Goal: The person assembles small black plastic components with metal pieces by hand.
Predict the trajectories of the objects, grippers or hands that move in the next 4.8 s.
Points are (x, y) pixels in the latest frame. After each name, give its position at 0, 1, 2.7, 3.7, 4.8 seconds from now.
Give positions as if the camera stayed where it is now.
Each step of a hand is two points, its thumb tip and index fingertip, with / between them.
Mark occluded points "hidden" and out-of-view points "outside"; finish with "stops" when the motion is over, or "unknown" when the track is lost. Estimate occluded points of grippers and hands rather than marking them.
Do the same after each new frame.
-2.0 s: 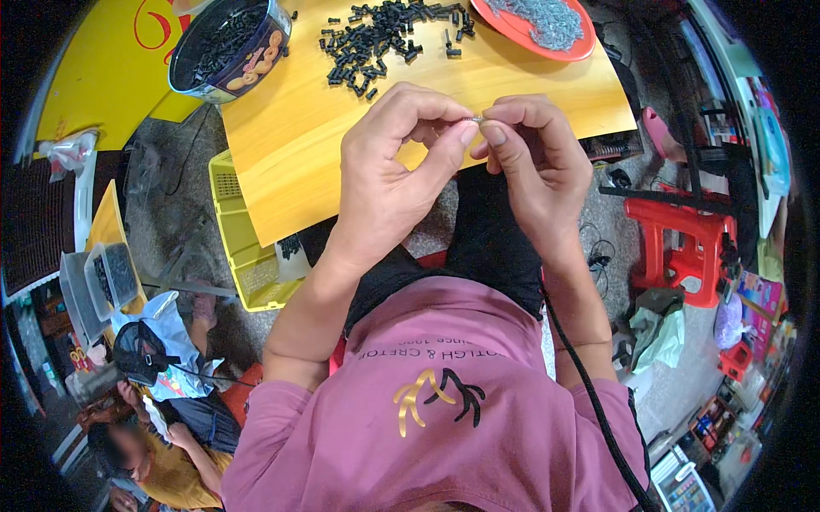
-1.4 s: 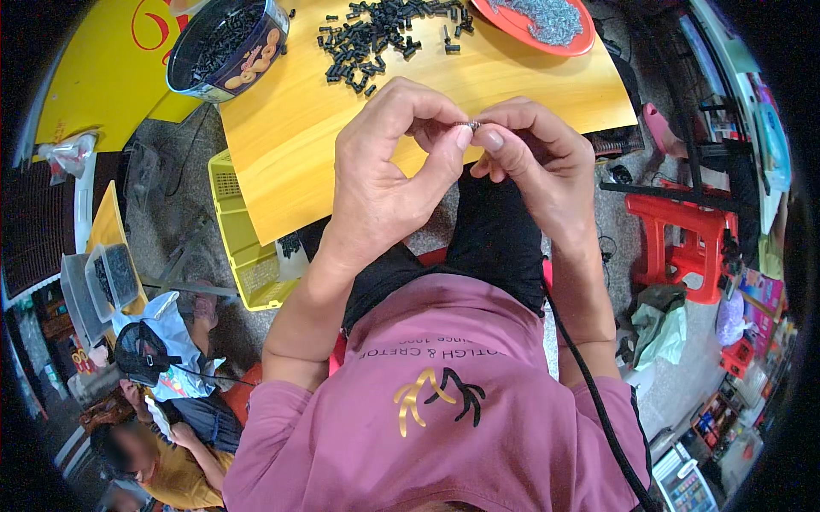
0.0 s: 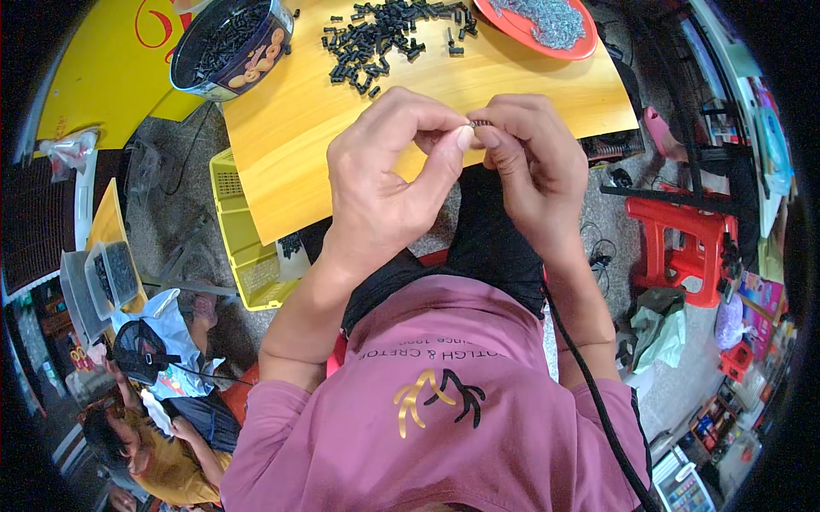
black plastic sleeve: hidden hidden hidden (463, 62) (470, 90)
left hand: (463, 137)/(455, 121) (459, 132)/(458, 121) outside (433, 91)/(433, 69) (463, 96)/(465, 86)
right hand: (484, 134)/(482, 120) (488, 133)/(482, 118) (522, 125)/(511, 120) (469, 69)/(462, 65) (528, 48)/(526, 41)

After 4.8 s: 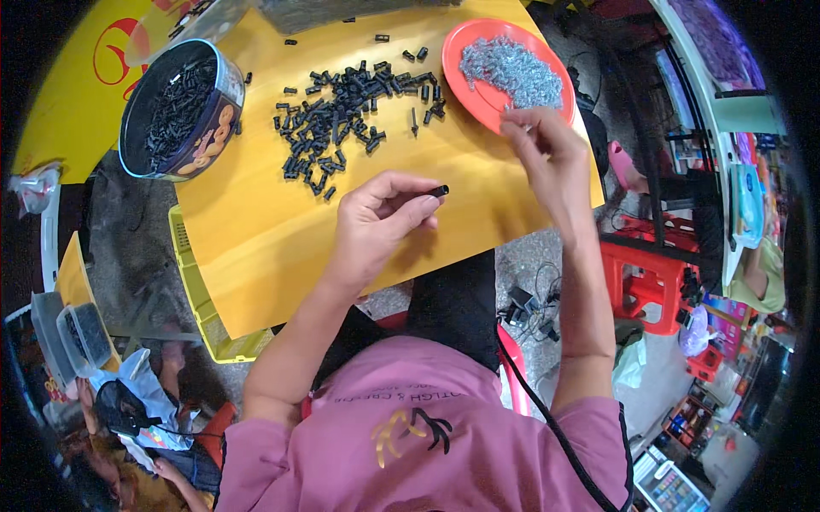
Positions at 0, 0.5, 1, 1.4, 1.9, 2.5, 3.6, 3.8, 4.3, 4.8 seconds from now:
black plastic sleeve: (438, 192) (440, 193) (442, 193) (432, 183) (435, 183) (434, 180) (444, 226) (443, 237) (449, 255) (451, 256)
small silver coil spring: hidden hidden hidden hidden hidden hidden (465, 217) (464, 232) (465, 249) (471, 246)
left hand: (430, 201)/(433, 186) (434, 202)/(435, 189) (435, 202)/(438, 189) (425, 193)/(429, 180) (428, 192)/(431, 179) (427, 189)/(431, 178) (436, 242)/(434, 219) (431, 253)/(431, 230) (438, 272)/(437, 248) (440, 272)/(442, 247)
right hand: (507, 135)/(506, 125) (494, 88)/(496, 80) (494, 94)/(501, 90) (517, 90)/(521, 84) (503, 87)/(502, 78) (492, 89)/(498, 82) (479, 217)/(462, 200) (481, 231)/(461, 211) (474, 252)/(468, 233) (482, 249)/(475, 235)

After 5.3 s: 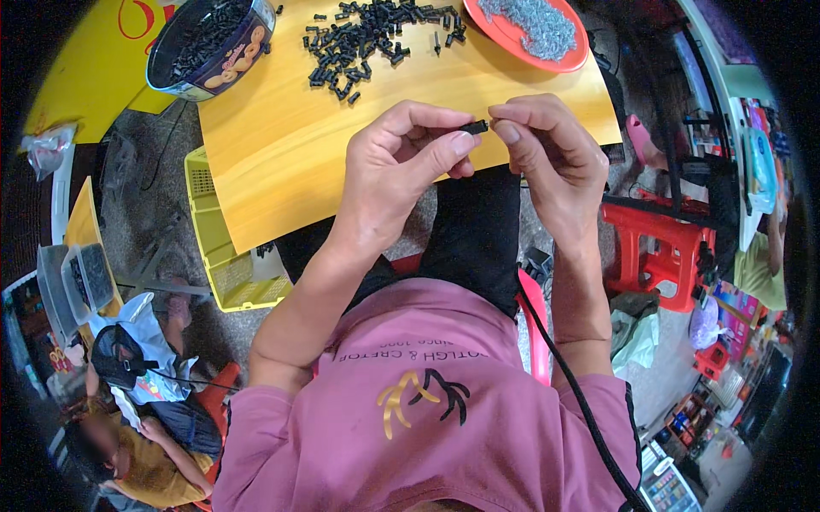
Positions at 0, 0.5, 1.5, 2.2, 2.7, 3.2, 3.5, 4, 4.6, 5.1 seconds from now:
black plastic sleeve: (475, 127) (475, 128) (466, 127) (487, 138) (492, 141) (504, 132) (536, 100) (516, 88) stops
small silver coil spring: (492, 123) (495, 124) (476, 140) (504, 137) (500, 137) hidden hidden hidden (524, 86) (521, 86)
left hand: (466, 140)/(466, 122) (464, 140)/(465, 122) (459, 134)/(459, 114) (482, 152)/(473, 132) (482, 155)/(479, 137) (494, 142)/(492, 125) (525, 106)/(526, 92) (507, 94)/(509, 80) (504, 87)/(503, 73) (502, 76)/(493, 70)
right hand: (505, 129)/(499, 112) (507, 132)/(502, 115) (489, 146)/(484, 133) (519, 133)/(501, 124) (515, 136)/(503, 129) (524, 132)/(524, 128) (549, 102)/(549, 102) (525, 83)/(531, 79) (524, 90)/(528, 87) (520, 90)/(524, 82)

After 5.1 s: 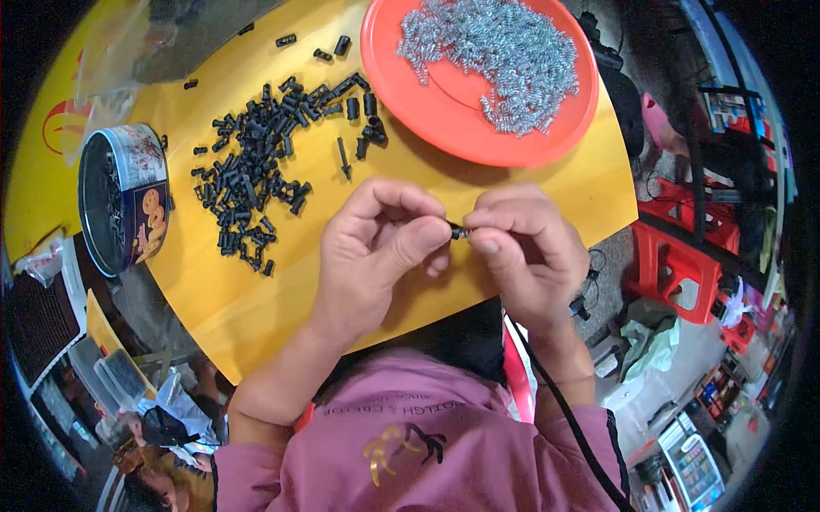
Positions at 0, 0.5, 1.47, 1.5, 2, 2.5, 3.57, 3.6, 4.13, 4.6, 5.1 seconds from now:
black plastic sleeve: (455, 230) (456, 214) (398, 272) (381, 277) (288, 313) (292, 315) (314, 342) (313, 345) (315, 359) (328, 364) (308, 341)
small silver coil spring: (466, 232) (469, 213) hidden hidden hidden hidden hidden hidden hidden hidden hidden
black plastic plunger pin: hidden hidden hidden hidden hidden hidden (322, 345) (323, 345) (321, 360) (336, 364) (321, 342)
left hand: (432, 225)/(423, 204) (426, 210)/(431, 196) (363, 268)/(379, 254) (349, 275)/(362, 262) (269, 316)/(275, 306) (274, 316)/(280, 307) (292, 348)/(296, 326) (292, 351)/(296, 330) (303, 368)/(303, 349) (314, 370)/(315, 351) (293, 349)/(299, 328)
right hand: (465, 239)/(471, 222) (482, 211)/(475, 199) (482, 243)/(475, 218) (470, 244)/(461, 221) (385, 162)/(387, 144) (338, 179)/(338, 159) (334, 355)/(321, 331) (336, 356)/(324, 334) (328, 370)/(330, 354) (342, 370)/(341, 358) (338, 356)/(321, 310)

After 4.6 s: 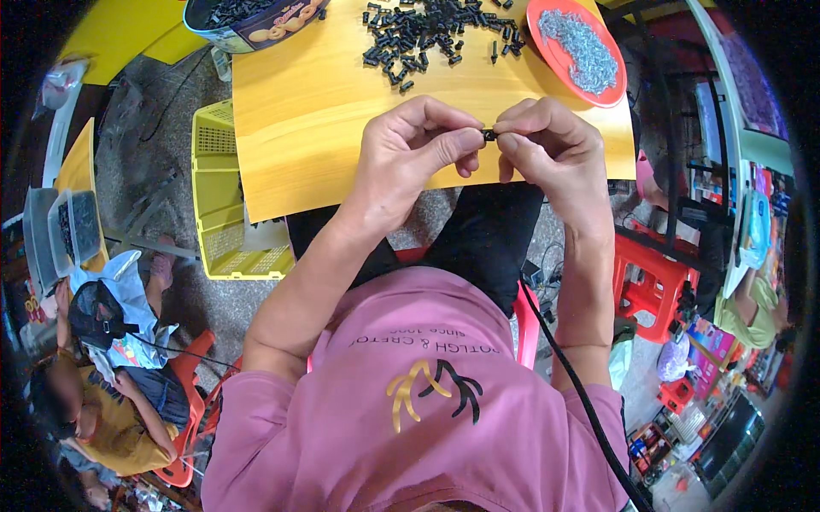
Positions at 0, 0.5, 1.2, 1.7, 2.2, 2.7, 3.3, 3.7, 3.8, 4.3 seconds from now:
black plastic sleeve: (487, 134) (473, 116) (485, 132) (486, 124) (498, 145) (504, 151) (521, 169) (519, 166) (518, 155) (210, 160)
black plastic plunger pin: (496, 134) (488, 116) (495, 123) (500, 128) (513, 148) (522, 156) (534, 173) hidden hidden hidden
left hand: (473, 136)/(471, 128) (458, 115)/(460, 110) (473, 132)/(475, 124) (469, 125)/(470, 114) (479, 145)/(487, 131) (490, 163)/(507, 138) (505, 177)/(518, 157) (508, 174)/(522, 155) (503, 164)/(518, 147) (215, 172)/(213, 165)
right hand: (503, 137)/(503, 130) (501, 128)/(491, 100) (493, 122)/(491, 143) (537, 121)/(488, 144) (534, 139)/(471, 134) (540, 145)/(484, 141) (552, 166)/(507, 161) (553, 159)/(503, 146) (548, 148)/(496, 139) (475, 105)/(468, 100)

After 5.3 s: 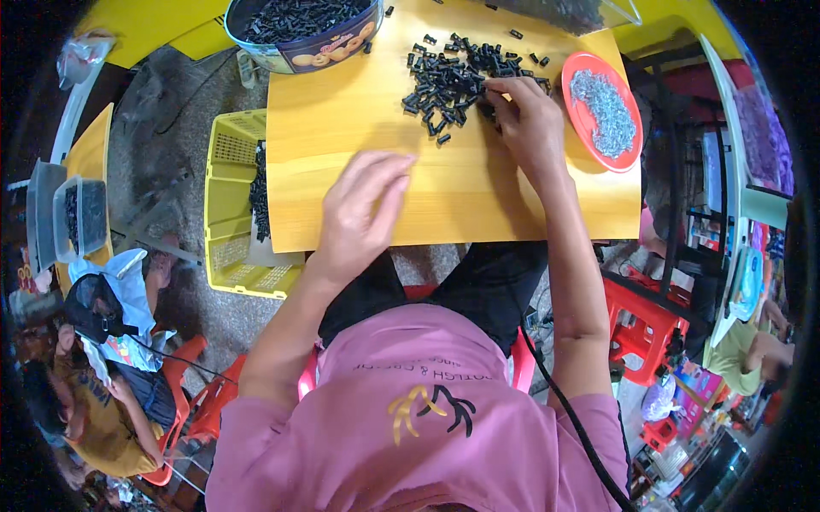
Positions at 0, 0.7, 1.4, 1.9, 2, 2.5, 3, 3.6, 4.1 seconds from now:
black plastic sleeve: hidden hidden (501, 156) (520, 177) (519, 181) (531, 195) (523, 199) stops
left hand: (398, 180)/(404, 163) (437, 172)/(447, 156) (491, 166)/(496, 142) (513, 188)/(517, 169) (511, 190)/(514, 174) (522, 202)/(524, 191) stops
right hand: (495, 95)/(493, 86) (491, 93)/(495, 82) (514, 166)/(507, 122) (531, 179)/(514, 149) (533, 182)/(517, 153) (550, 194)/(551, 177) (619, 156)/(622, 151) (607, 142)/(611, 134) (596, 141)/(597, 136)

